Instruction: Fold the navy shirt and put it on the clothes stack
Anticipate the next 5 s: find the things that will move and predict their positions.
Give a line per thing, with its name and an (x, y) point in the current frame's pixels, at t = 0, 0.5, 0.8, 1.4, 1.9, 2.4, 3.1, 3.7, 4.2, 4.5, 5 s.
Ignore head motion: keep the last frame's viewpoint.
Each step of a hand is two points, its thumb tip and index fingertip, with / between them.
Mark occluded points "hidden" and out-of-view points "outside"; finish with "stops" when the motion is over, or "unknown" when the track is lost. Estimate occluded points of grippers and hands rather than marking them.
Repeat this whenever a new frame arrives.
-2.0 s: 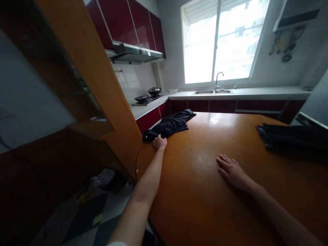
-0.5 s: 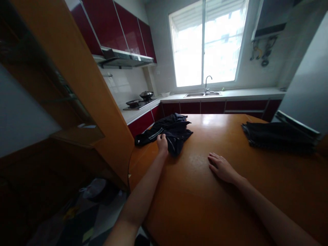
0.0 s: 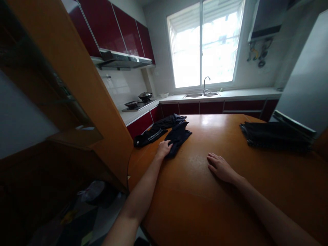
navy button-up shirt: (177, 137) (183, 146) (187, 154) (186, 153) (184, 149) (199, 150) (201, 160) (204, 178) (195, 164) (195, 164) (191, 166)
left hand: (173, 144)/(171, 141) (197, 161)/(189, 163) (180, 143)/(181, 142) (175, 143)/(175, 139) (157, 143)/(155, 136) (156, 142)/(156, 135) (200, 182)/(190, 185) (200, 139)/(204, 134) (171, 129)/(171, 124) (177, 136)/(179, 134) (168, 138)/(168, 132)
right hand: (209, 165)/(207, 157) (211, 159)/(208, 157) (212, 159)/(208, 158) (200, 148)/(193, 143) (208, 145)/(204, 146) (262, 163)/(254, 160) (213, 194)/(222, 203) (221, 143)/(217, 144) (207, 133)/(209, 134) (198, 133)/(200, 135) (188, 134)/(189, 130)

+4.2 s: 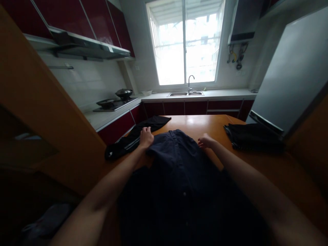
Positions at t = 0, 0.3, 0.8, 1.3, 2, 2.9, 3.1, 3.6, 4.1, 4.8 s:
navy button-up shirt: (182, 174) (184, 176) (180, 179) (183, 177) (189, 167) (188, 166) (188, 166) (193, 182) (190, 185) (193, 181)
left hand: (153, 136)/(154, 129) (161, 143)/(163, 140) (150, 145)/(150, 139) (156, 139)/(155, 133) (169, 126)/(170, 121) (164, 176)/(171, 165) (149, 208)/(159, 195) outside (137, 179)/(136, 173) (158, 174)/(158, 164)
right hand: (194, 138)/(196, 139) (185, 139)/(186, 140) (173, 140)/(175, 134) (189, 130)/(191, 128) (210, 117)/(212, 115) (217, 172)/(210, 164) (240, 204)/(232, 194) outside (260, 190)/(265, 189) (246, 182)/(245, 173)

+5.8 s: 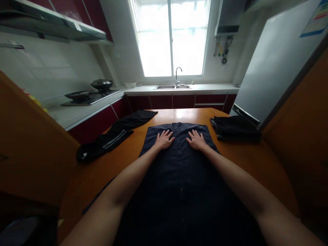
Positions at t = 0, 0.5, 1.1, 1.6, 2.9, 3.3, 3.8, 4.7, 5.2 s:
left hand: (175, 138)/(173, 132) (173, 127)/(170, 124) (174, 129)/(175, 125) unknown
right hand: (186, 138)/(189, 132) (188, 126)/(191, 123) (185, 126)/(187, 122) (192, 132)/(195, 127) (188, 132)/(191, 126) (180, 152)/(180, 143) (198, 158)/(202, 148) (185, 141)/(186, 134) (181, 126)/(185, 122)

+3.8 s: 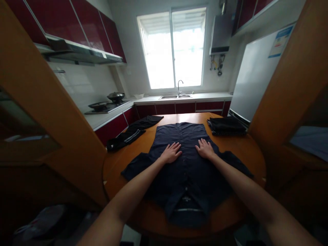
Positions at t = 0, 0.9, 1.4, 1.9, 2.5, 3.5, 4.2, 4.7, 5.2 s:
right hand: (196, 146)/(199, 141) (186, 136)/(187, 132) (184, 126)/(187, 123) (180, 127)/(180, 125) unknown

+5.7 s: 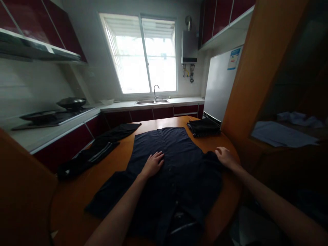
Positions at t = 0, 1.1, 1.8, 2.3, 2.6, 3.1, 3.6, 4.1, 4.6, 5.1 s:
left hand: (163, 161)/(164, 155) (164, 160)/(165, 154) (197, 179)/(203, 169) (211, 183)/(211, 184) (193, 159)/(194, 155) (188, 156)/(190, 152) (190, 159)/(195, 158) (191, 158)/(194, 154) (211, 180)/(213, 181) (199, 161)/(200, 160)
right hand: (215, 150)/(215, 149) (202, 149)/(202, 145) (196, 147)/(197, 149) (199, 150)/(198, 150) (200, 143)/(199, 146) (199, 143)/(199, 145) (198, 150)/(197, 149) stops

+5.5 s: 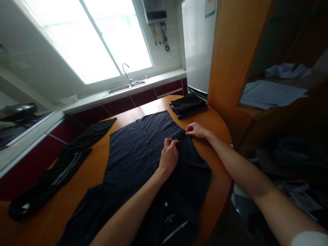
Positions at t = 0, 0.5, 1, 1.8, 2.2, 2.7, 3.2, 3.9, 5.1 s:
left hand: (174, 147)/(179, 141) (175, 151)/(179, 151) (196, 166)/(201, 155) (195, 161)/(196, 149) (195, 161)/(196, 149) (188, 151)/(189, 142) (183, 151)/(180, 141) (184, 151)/(181, 141) (197, 164)/(201, 151)
right hand: (185, 134)/(186, 133) (186, 130)/(187, 133) (186, 135)/(188, 135) (185, 137)/(186, 125) (185, 133)/(186, 125) (191, 123)/(189, 121) (177, 135)/(175, 129) (185, 124)/(186, 120) (192, 136)/(192, 136)

